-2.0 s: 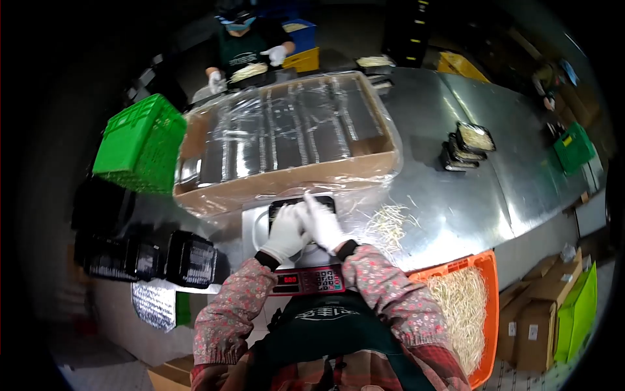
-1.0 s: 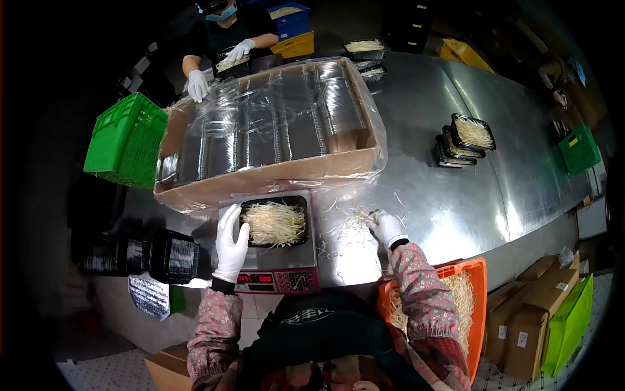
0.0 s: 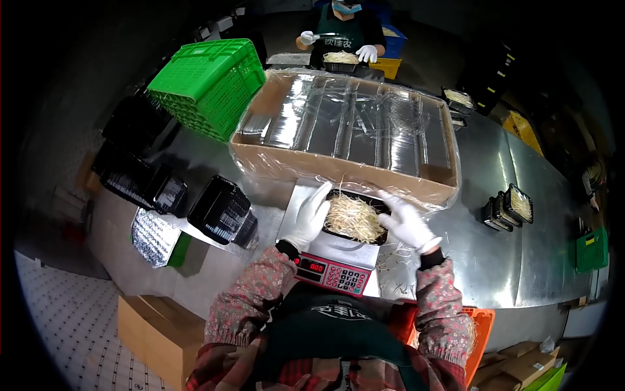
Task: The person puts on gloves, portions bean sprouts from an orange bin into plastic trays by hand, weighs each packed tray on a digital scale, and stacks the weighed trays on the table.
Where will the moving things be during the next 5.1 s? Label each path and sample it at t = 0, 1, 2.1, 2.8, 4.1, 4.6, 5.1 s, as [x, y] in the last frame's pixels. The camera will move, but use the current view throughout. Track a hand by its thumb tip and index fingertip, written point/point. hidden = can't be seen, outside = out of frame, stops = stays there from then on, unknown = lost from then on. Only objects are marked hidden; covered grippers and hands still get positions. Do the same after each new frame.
clear plastic tray lid: hidden hidden hidden [434, 169] [355, 215] stops
left hand: [326, 203]/[328, 186] [363, 228]/[365, 202] [363, 222]/[364, 201] [358, 235]/[363, 200] [332, 194]/[331, 186] [332, 201]/[329, 200] [327, 223]/[324, 227]
right hand: [380, 218]/[382, 193] [406, 211]/[410, 209] [414, 173]/[421, 156] [438, 175]/[441, 172] [383, 205]/[387, 202] [383, 212]/[385, 215] [377, 236]/[384, 238]

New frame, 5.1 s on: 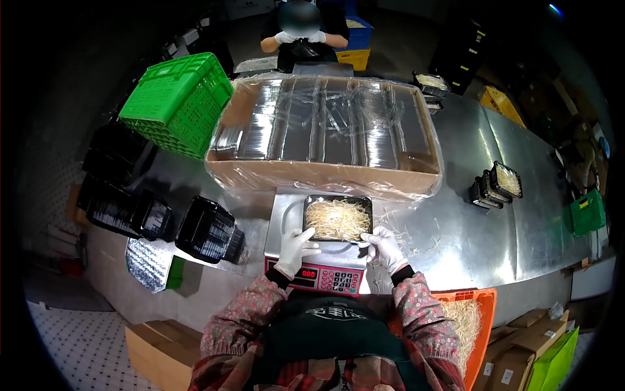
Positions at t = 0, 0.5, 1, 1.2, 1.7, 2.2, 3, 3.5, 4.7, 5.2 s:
black plastic tray filled with bean sprouts: [338, 219] [337, 217] [427, 214] [513, 171] [517, 176] stops
clear plastic tray lid: [338, 218] [337, 216] [428, 213] [513, 170] [518, 175] stops
empty black plastic tray: [206, 229] [206, 229] [206, 229] [206, 229] [206, 229] [206, 229] [244, 165] [419, 246] [426, 255] [426, 255]
left hand: [311, 230]/[309, 233] [344, 236]/[351, 240] [369, 248]/[371, 250] [346, 227]/[348, 224] [305, 212]/[289, 194] [375, 257]/[378, 231] [253, 201]/[249, 195] [405, 261]/[416, 257] [424, 339]/[442, 324] [420, 341]/[440, 334]
right hand: [364, 235]/[371, 236] [314, 205]/[325, 183] [447, 209]/[446, 205] [516, 183]/[515, 187] [523, 188]/[515, 193] [485, 233]/[481, 227] [316, 286]/[317, 261] [387, 346]/[405, 337] [416, 346]/[444, 341] [415, 351]/[440, 341]

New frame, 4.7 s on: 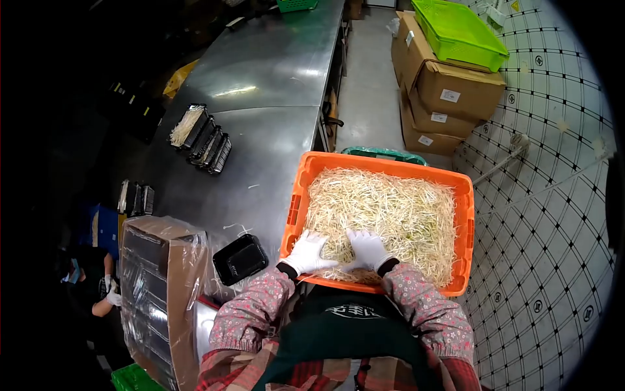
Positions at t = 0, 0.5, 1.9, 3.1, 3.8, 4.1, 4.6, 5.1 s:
left hand: [335, 265]/[327, 235] [332, 275]/[335, 243] [347, 268]/[356, 238] [351, 223]/[336, 220] [342, 228]/[340, 224] [327, 230]/[325, 219] [356, 230]/[325, 205] [338, 231]/[319, 210]
right hand: [346, 271]/[351, 230] [351, 273]/[350, 237] [419, 269]/[417, 233] [355, 229]/[379, 207] [401, 226]/[403, 211] [401, 229]/[408, 214] [379, 228]/[391, 209] [386, 223]/[391, 207]

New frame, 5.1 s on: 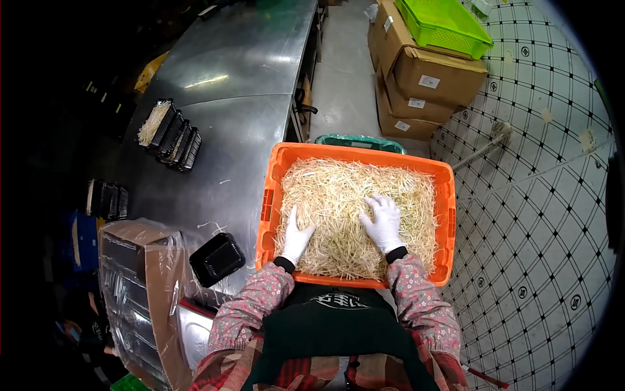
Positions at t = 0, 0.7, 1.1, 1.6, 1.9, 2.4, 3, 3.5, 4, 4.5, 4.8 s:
handful of bean sprouts: hidden hidden hidden hidden [339, 241] [338, 225] [330, 238] [351, 208] [358, 210] [329, 228] [325, 227]
left hand: [314, 225]/[293, 204] [314, 215]/[294, 208] [325, 235]/[321, 228] [330, 185]/[319, 166] [330, 267]/[325, 222] [319, 241]/[320, 199] [311, 246]/[326, 218] [343, 222]/[344, 177] [332, 226]/[349, 204] [311, 219]/[315, 210] [309, 239]/[310, 230]
right hand: [364, 215]/[369, 199] [361, 206]/[379, 187] [326, 212]/[332, 188] [339, 177]/[347, 162] [347, 264]/[350, 221] [361, 241]/[355, 198] [369, 202]/[363, 180] [366, 222]/[364, 189] [370, 200]/[366, 183] [331, 216]/[342, 191] [330, 239]/[339, 201]

